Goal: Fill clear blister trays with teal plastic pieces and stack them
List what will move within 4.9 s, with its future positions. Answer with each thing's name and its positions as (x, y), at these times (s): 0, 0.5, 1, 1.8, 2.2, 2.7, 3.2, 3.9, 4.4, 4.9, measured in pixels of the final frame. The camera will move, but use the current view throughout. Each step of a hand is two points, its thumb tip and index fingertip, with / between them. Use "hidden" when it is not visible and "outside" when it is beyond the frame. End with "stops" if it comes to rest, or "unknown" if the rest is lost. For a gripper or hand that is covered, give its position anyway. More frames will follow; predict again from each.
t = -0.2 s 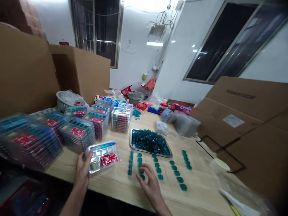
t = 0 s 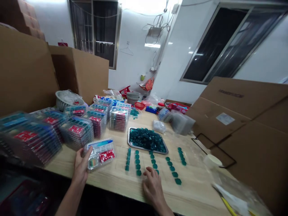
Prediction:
blister tray with blue pen and red packet: (100, 154) (100, 154) (100, 154) (102, 153) (103, 153) (102, 151) (109, 143) (115, 135) stops
clear blister insert with five teal pieces: (128, 160) (128, 160) (129, 156) (101, 150) (103, 150) (101, 147) (108, 140) (115, 132) stops
clear blister insert with five teal pieces: (138, 163) (138, 163) (138, 163) (138, 163) (138, 163) (138, 163) (138, 163) (138, 163) (126, 167) (123, 177)
left hand: (90, 147)/(85, 147) (98, 160)/(81, 154) (138, 168)/(141, 161) (92, 153)/(89, 146) (92, 153)/(88, 145) (87, 152)/(84, 146) (101, 157)/(93, 144) (98, 158)/(94, 144) (124, 184)/(128, 172) (111, 185)/(114, 175)
right hand: (147, 179)/(143, 174) (149, 175)/(144, 176) (143, 175)/(146, 164) (115, 142)/(115, 145) (114, 146)/(113, 146) (113, 143)/(115, 143) unknown

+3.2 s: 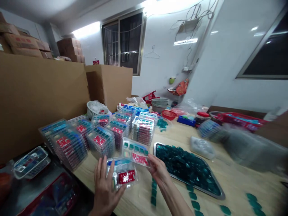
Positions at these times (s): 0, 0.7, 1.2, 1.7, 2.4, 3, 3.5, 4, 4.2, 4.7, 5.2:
blister tray with blue pen and red packet: (130, 161) (138, 152) (138, 153) (138, 153) (138, 153) (138, 153) hidden hidden hidden hidden hidden
blister tray with blue pen and red packet: (122, 173) (122, 171) (121, 173) (121, 173) (121, 173) (120, 171) (142, 151) (138, 151) stops
clear blister insert with five teal pieces: (129, 156) (138, 148) (138, 149) (138, 149) (138, 149) (138, 149) hidden hidden hidden hidden hidden
clear blister insert with five teal pieces: (154, 190) (154, 190) (151, 199) (147, 215) (122, 169) (120, 166) (142, 146) (138, 147) stops
clear blister insert with five teal pieces: (195, 203) (195, 203) (195, 203) (195, 203) (195, 203) (195, 203) (195, 203) (195, 203) (195, 203) (169, 215) outside
left hand: (120, 180)/(112, 161) (117, 178)/(114, 161) outside/(153, 215) outside/(135, 211) (110, 169)/(106, 161) (105, 164)/(104, 160) (123, 178)/(118, 160) (120, 178)/(115, 163) (120, 178)/(116, 160) outside outside

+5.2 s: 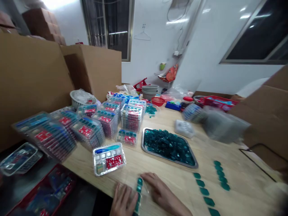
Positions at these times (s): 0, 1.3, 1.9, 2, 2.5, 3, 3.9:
blister tray with blue pen and red packet: (109, 158) (109, 157) (129, 137) stops
clear blister insert with five teal pieces: (138, 194) (109, 153) (128, 133) stops
clear blister insert with five teal pieces: (205, 193) (205, 193) (205, 193) (205, 193) (205, 193) (189, 195) (124, 175)
left hand: (137, 209)/(137, 195) (96, 153)/(93, 148) (109, 162)/(102, 150) (110, 163)/(106, 150) unknown
right hand: (157, 196)/(141, 176) (117, 149)/(122, 149) (137, 135)/(139, 138) (138, 133)/(140, 136) (147, 146)/(148, 144) (188, 182)/(181, 174) (138, 174)/(136, 168)

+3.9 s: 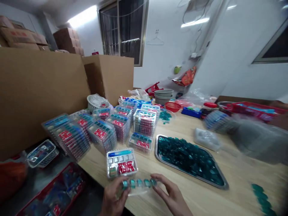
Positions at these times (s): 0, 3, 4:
clear blister insert with five teal pieces: (140, 183) (142, 135) (142, 135)
clear blister insert with five teal pieces: (263, 200) outside (141, 191)
left hand: (127, 188)/(128, 179) (163, 215)/(176, 210) (129, 195)/(130, 187)
right hand: (154, 185)/(150, 177) outside/(194, 214) (154, 188)/(150, 180)

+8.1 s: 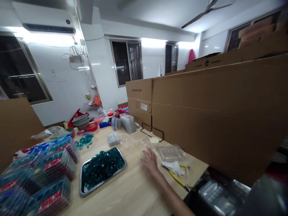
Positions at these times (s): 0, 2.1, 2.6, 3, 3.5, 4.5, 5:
teal plastic piece: hidden hidden hidden hidden (108, 171) (92, 182) hidden
right hand: (144, 161)/(143, 154) (126, 194)/(127, 190) (131, 197)/(133, 186) outside/(114, 201) (108, 173)/(109, 169) (94, 185)/(95, 186) (81, 141)/(82, 145)

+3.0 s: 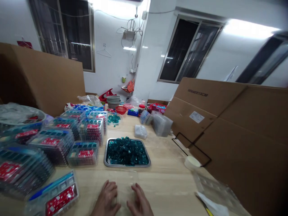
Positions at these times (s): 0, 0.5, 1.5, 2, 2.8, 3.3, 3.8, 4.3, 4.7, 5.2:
clear blister insert: (113, 192) (109, 198) stops
teal plastic piece: hidden (133, 159) (124, 163) hidden hidden hidden hidden hidden hidden hidden
teal plastic piece: hidden hidden hidden hidden (118, 152) (113, 182) (112, 190) (113, 177) stops
right hand: (129, 200)/(131, 186) (133, 161)/(135, 158) (125, 167)/(124, 168) (120, 119)/(118, 123) (119, 154)/(119, 151) (114, 185)/(114, 178) (112, 192)/(112, 190) (117, 176)/(114, 179) (121, 168)/(118, 167) (124, 161)/(126, 159)

